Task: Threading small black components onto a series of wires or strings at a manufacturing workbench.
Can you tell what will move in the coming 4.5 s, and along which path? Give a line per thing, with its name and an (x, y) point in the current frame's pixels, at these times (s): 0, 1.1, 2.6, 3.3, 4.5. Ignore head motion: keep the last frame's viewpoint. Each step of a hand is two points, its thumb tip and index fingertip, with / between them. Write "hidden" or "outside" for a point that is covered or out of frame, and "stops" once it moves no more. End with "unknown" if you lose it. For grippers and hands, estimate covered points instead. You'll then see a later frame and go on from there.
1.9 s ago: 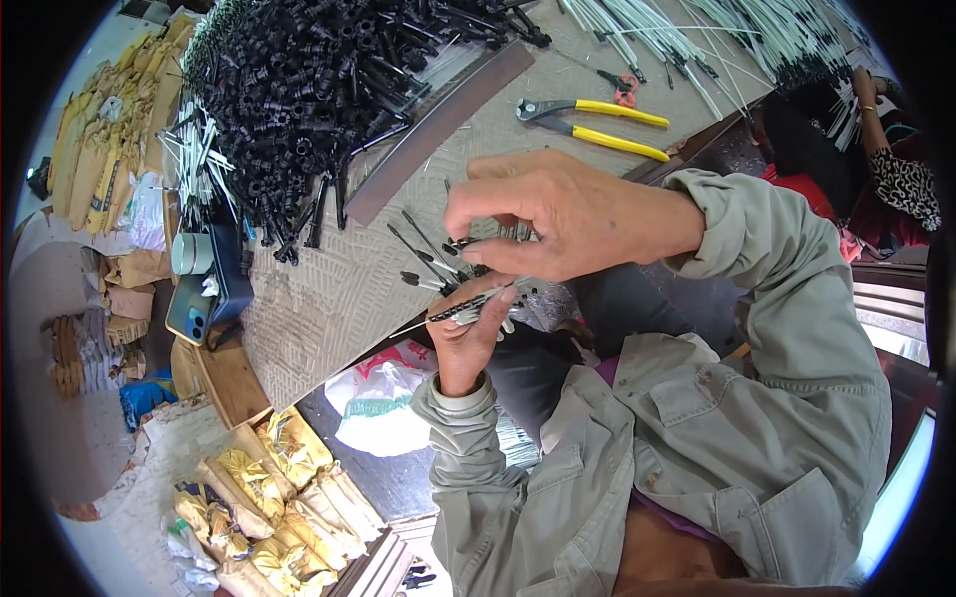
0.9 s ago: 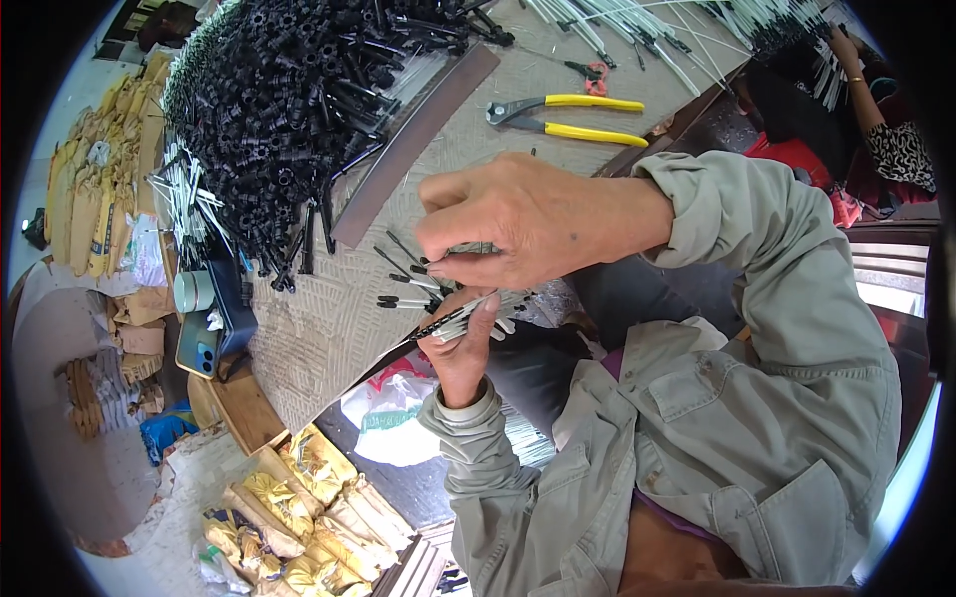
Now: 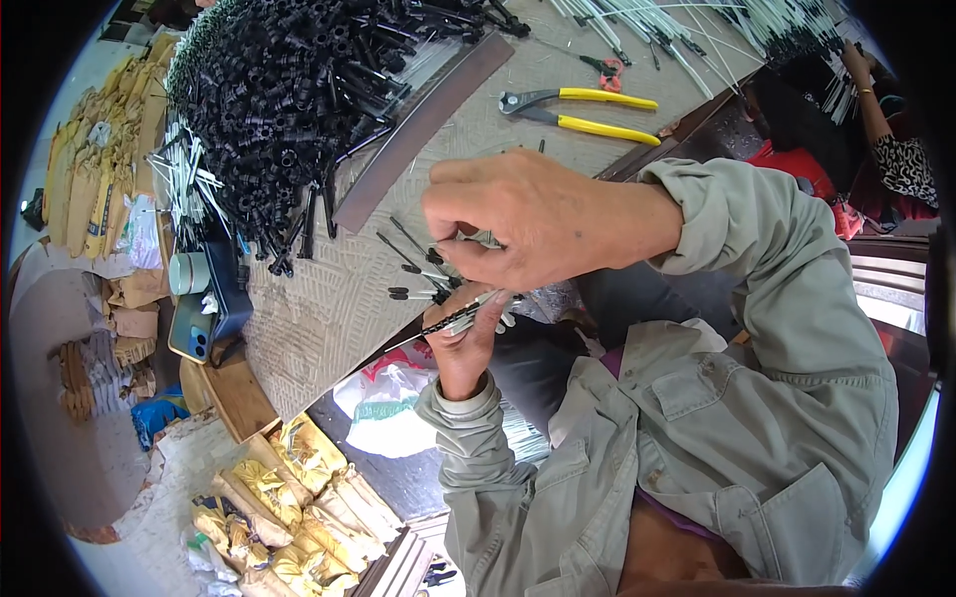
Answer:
thin metal wire: hidden (448, 229) hidden hidden (421, 273)
left hand: (502, 292)/(494, 280) (484, 286)/(464, 261) (504, 292)/(498, 271) (508, 292)/(507, 271) (488, 310)/(476, 289)
right hand: (457, 246)/(467, 230) (462, 243)/(458, 232) (445, 260)/(457, 235) (439, 269)/(464, 233) (450, 282)/(442, 275)

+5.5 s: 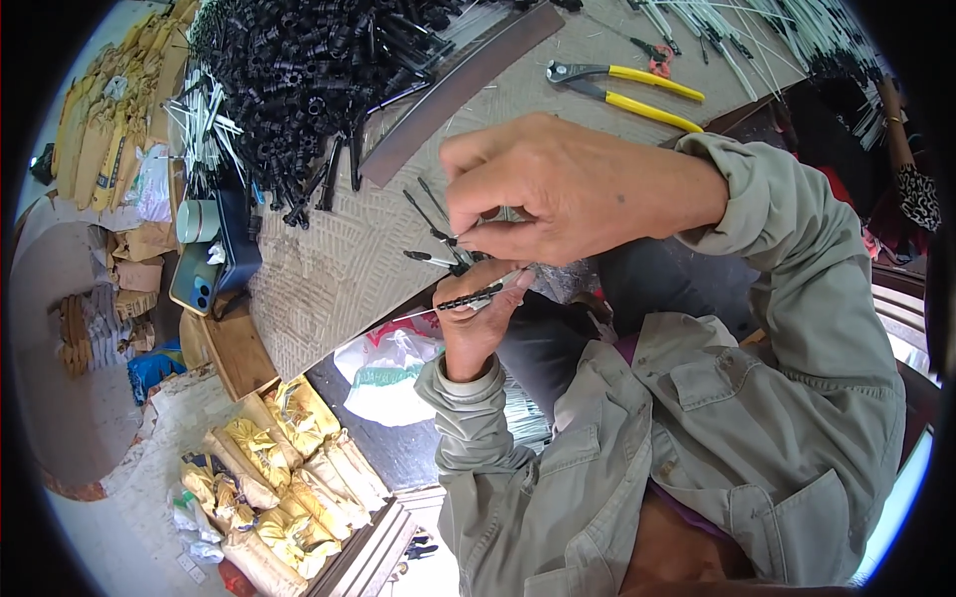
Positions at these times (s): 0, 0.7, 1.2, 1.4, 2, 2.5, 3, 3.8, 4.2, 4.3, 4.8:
bundle of white ribs with black tips: (471, 269) (479, 259) (474, 257) (472, 256) (472, 261) (467, 279) (471, 306) (464, 281) (467, 282) stops
thin metal wire: hidden (450, 215) (445, 215) (449, 213) (436, 239) hidden hidden hidden (444, 260) (443, 261) hidden
left hand: (526, 278)/(518, 260) (514, 270)/(490, 246) (517, 269)/(506, 244) (522, 270)/(517, 245) (531, 282)/(531, 257) (531, 301)/(523, 276) (514, 295)/(499, 298) (514, 287)/(438, 264) (510, 285)/(408, 257) (508, 285)/(404, 259) (511, 280)/(440, 245)
right hand: (478, 231)/(485, 219) (473, 224)/(464, 214) (469, 223)/(465, 212) (462, 230)/(461, 210) (463, 245)/(468, 220) (459, 271)/(446, 258) (468, 278)/(473, 264) (465, 251)/(446, 249) (465, 267)/(447, 261) (460, 269)/(444, 263) (478, 281)/(474, 263)

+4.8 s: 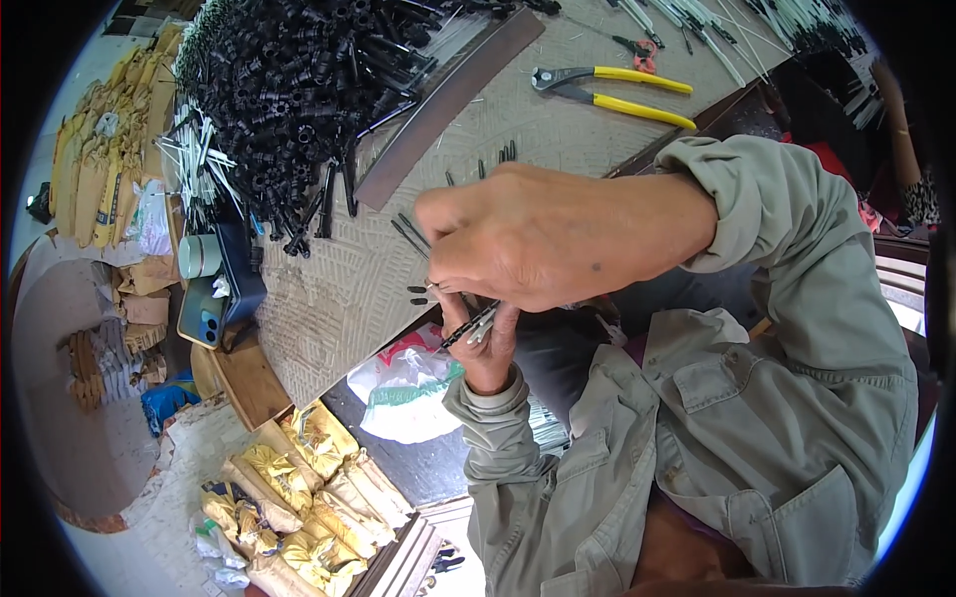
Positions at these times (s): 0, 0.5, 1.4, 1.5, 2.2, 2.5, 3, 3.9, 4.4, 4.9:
bundle of white ribs with black tips: (471, 309) (472, 312) (459, 298) (460, 295) (457, 321) (436, 328) (439, 349) (457, 349) (458, 346) (463, 310)
thin metal wire: hidden hidden (446, 287) (449, 283) (415, 316) hidden hidden hidden hidden hidden
left hand: (516, 294)/(442, 265) (512, 294)/(463, 269) (510, 311)/(494, 291) (513, 310)/(500, 290) (512, 318)/(495, 317) (504, 335)/(439, 295) (503, 334)/(422, 288) (508, 320)/(491, 302) (506, 336)/(495, 306) (513, 308)/(498, 299)
right hand: (481, 302)/(476, 284) (455, 286)/(456, 276) (491, 278)/(504, 247) (490, 273)/(505, 244) (441, 327)/(429, 300) (431, 324)/(430, 304) (432, 341)/(437, 305) (427, 328)/(424, 317) (425, 331)/(413, 324) (444, 295)/(427, 295)

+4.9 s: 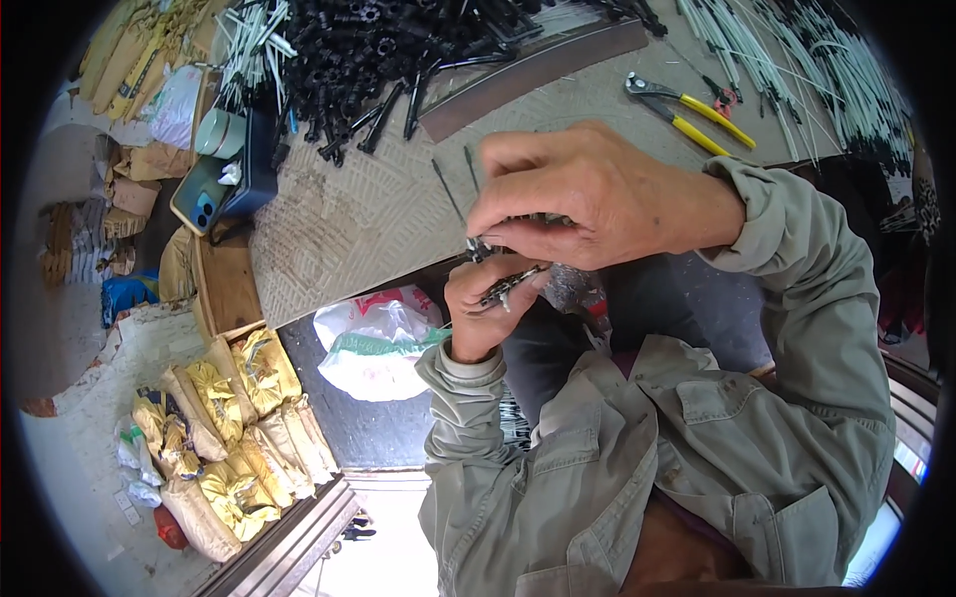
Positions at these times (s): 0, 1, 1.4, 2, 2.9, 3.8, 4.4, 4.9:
bundle of white ribs with black tips: (505, 261) (505, 244) (505, 243) (506, 257) (491, 263) (469, 283) (469, 286) (478, 276)
thin metal wire: hidden (516, 214) (516, 214) (496, 218) hidden hidden hidden hidden
left hand: (543, 279)/(533, 265) (533, 285)/(474, 224) (531, 282)/(472, 225) (536, 283)/(484, 220) (530, 284)/(485, 246) (514, 302)/(460, 262) (522, 299)/(473, 261) (523, 299)/(502, 265)
right hand: (505, 234)/(493, 226) (577, 234)/(579, 200) (577, 221)/(571, 202) (551, 224)/(547, 212) (522, 227)/(502, 226) (491, 251)/(481, 245) (485, 248)/(488, 238) (480, 243)/(463, 239)

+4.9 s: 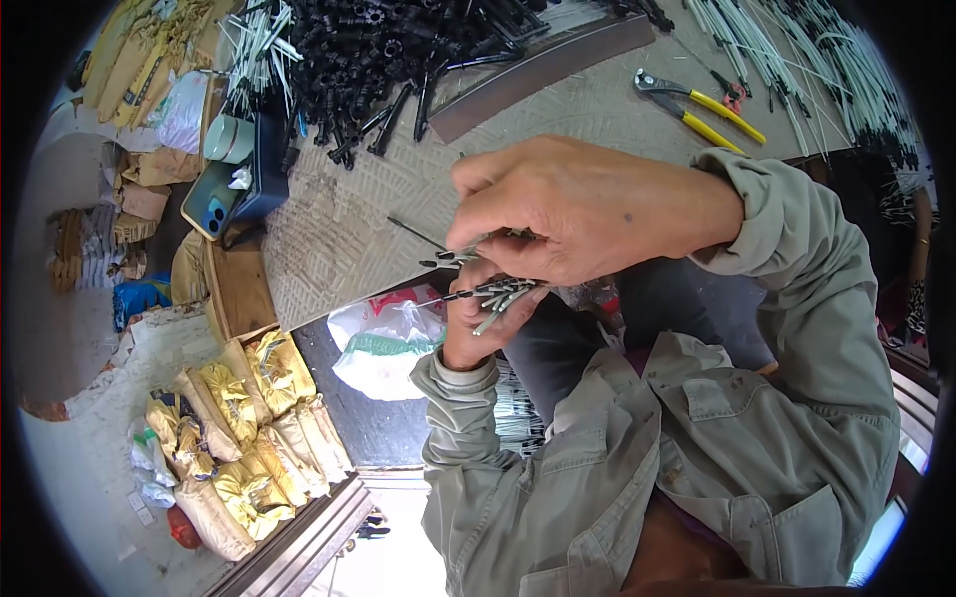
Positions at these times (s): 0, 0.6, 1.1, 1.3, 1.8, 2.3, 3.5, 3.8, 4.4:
bundle of white ribs with black tips: (493, 276) (502, 280) (493, 309) (487, 315) (484, 316) (508, 294) (531, 257) stops
left hand: (537, 298)/(517, 264) (536, 307)/(537, 283) (533, 316)/(523, 291) (521, 325)/(518, 289) (528, 329)/(503, 275) (545, 308)/(549, 279) (561, 305)/(568, 276) (564, 319)/(571, 284) (566, 309)/(569, 279)
right hand: (495, 244)/(477, 240) (491, 283)/(474, 275) (492, 290)/(488, 268) (484, 303)/(484, 280) (471, 296)/(477, 276) (494, 286)/(468, 266) (584, 206)/(535, 170) (537, 243)/(480, 207) (541, 242)/(491, 214)

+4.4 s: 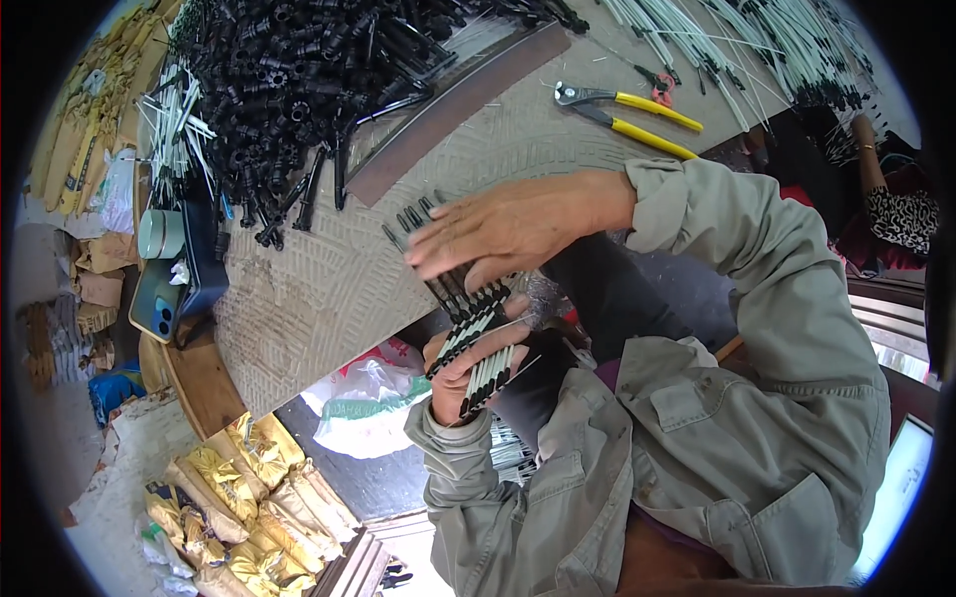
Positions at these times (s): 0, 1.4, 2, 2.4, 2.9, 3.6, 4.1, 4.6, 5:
bundle of white ribs with black tips: (472, 310) (477, 317) (479, 314) (480, 305) (486, 308) (484, 307) (490, 305) (482, 314) (491, 319)
thin metal wire: hidden hidden hidden hidden (502, 311) (513, 317) (526, 319) (512, 295) (486, 282)
thin metal wire: hidden hidden hidden hidden hidden (445, 188) (408, 209) (407, 214) (422, 219)
left hand: (525, 353)/(522, 325) (505, 403)/(470, 329) (464, 338)/(461, 260) (453, 310)/(475, 253) (467, 335)/(477, 250) (457, 332)/(478, 251) (473, 336)/(480, 251) (508, 338)/(482, 248) (520, 337)/(495, 257)
right hand: (485, 292)/(428, 274) (452, 271)/(396, 235) (425, 260)/(381, 228) (466, 25)/(466, 24) (520, 110)/(488, 114) (509, 177)/(474, 178) (460, 193)/(424, 186) (559, 364)/(529, 352) (554, 343)/(540, 326)

